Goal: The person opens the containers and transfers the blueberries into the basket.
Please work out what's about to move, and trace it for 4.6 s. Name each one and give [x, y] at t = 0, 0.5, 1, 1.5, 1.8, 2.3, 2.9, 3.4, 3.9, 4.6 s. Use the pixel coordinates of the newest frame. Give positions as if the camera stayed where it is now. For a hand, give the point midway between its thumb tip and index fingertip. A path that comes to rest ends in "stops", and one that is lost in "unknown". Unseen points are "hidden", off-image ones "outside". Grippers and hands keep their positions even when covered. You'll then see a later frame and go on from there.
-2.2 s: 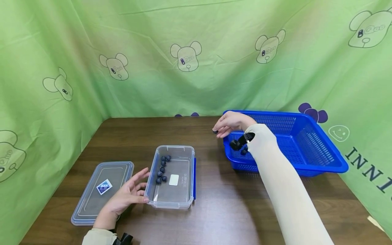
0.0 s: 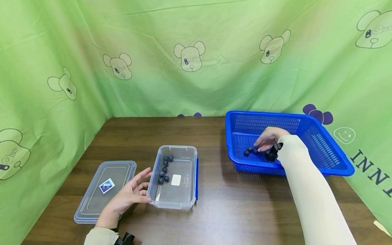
dark blueberry: [167, 179] [167, 179] [167, 179] [167, 179] [167, 179] [167, 179] [167, 179] [168, 176] [173, 163] [206, 141]
right hand: [265, 146] [261, 134] [242, 133] [208, 145] [193, 155] [180, 170] [178, 179] [178, 177] [183, 164] [216, 141]

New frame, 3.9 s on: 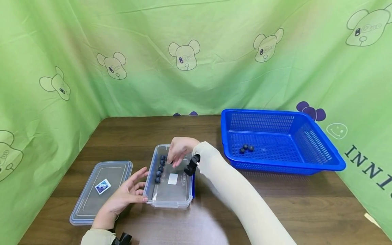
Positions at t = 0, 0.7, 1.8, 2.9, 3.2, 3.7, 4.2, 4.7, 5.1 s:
dark blueberry: [169, 162] [202, 139] [247, 142] [248, 150] stops
right hand: [180, 162] [211, 139] [255, 142] [258, 150] [255, 143] [248, 133] [227, 136] [195, 151] [176, 165]

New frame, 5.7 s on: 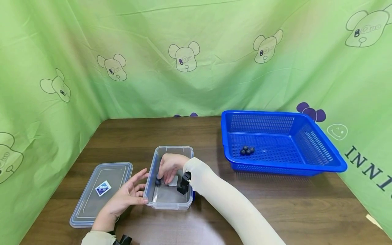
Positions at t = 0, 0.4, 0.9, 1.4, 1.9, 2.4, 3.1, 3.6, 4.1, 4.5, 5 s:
dark blueberry: [159, 176] [158, 176] [159, 177] [159, 173] [170, 156] [190, 143] [222, 129] [240, 131] [251, 137] [256, 144] [256, 148]
right hand: [170, 177] [168, 177] [169, 179] [169, 174] [180, 157] [201, 143] [232, 130] [250, 132] [261, 138] [265, 145] [266, 149]

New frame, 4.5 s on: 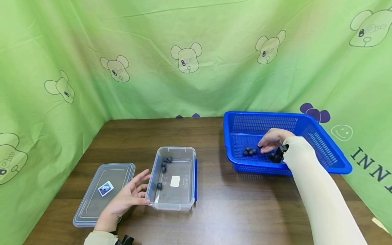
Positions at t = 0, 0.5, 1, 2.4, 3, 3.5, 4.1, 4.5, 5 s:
right hand: [269, 147] [269, 150] [266, 146] [227, 137] [199, 152] [181, 167] [171, 183] [169, 187] [169, 187]

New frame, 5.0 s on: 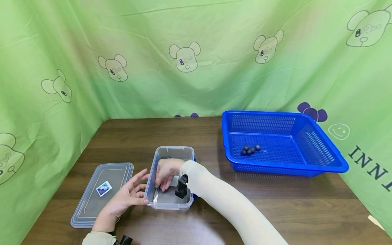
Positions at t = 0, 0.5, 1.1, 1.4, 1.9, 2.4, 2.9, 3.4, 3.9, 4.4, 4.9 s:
dark blueberry: [157, 185] [160, 176] [175, 155] [183, 147] [199, 137] [217, 127] [236, 127] [246, 135] [249, 144] stops
right hand: [168, 186] [171, 177] [185, 156] [194, 148] [209, 136] [227, 128] [245, 127] [256, 136] [259, 146] [259, 142] [253, 131]

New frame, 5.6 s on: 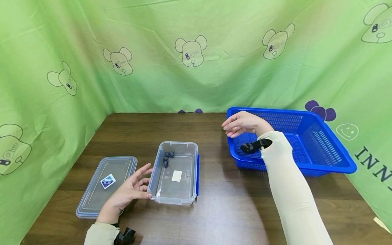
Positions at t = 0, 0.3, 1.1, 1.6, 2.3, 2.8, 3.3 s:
dark blueberry: [165, 164] [165, 164] [165, 164] [165, 164] [164, 167] [165, 164] [171, 154]
right hand: [234, 128] [222, 131] [191, 146] [180, 161] [174, 169] [175, 166] [183, 156]

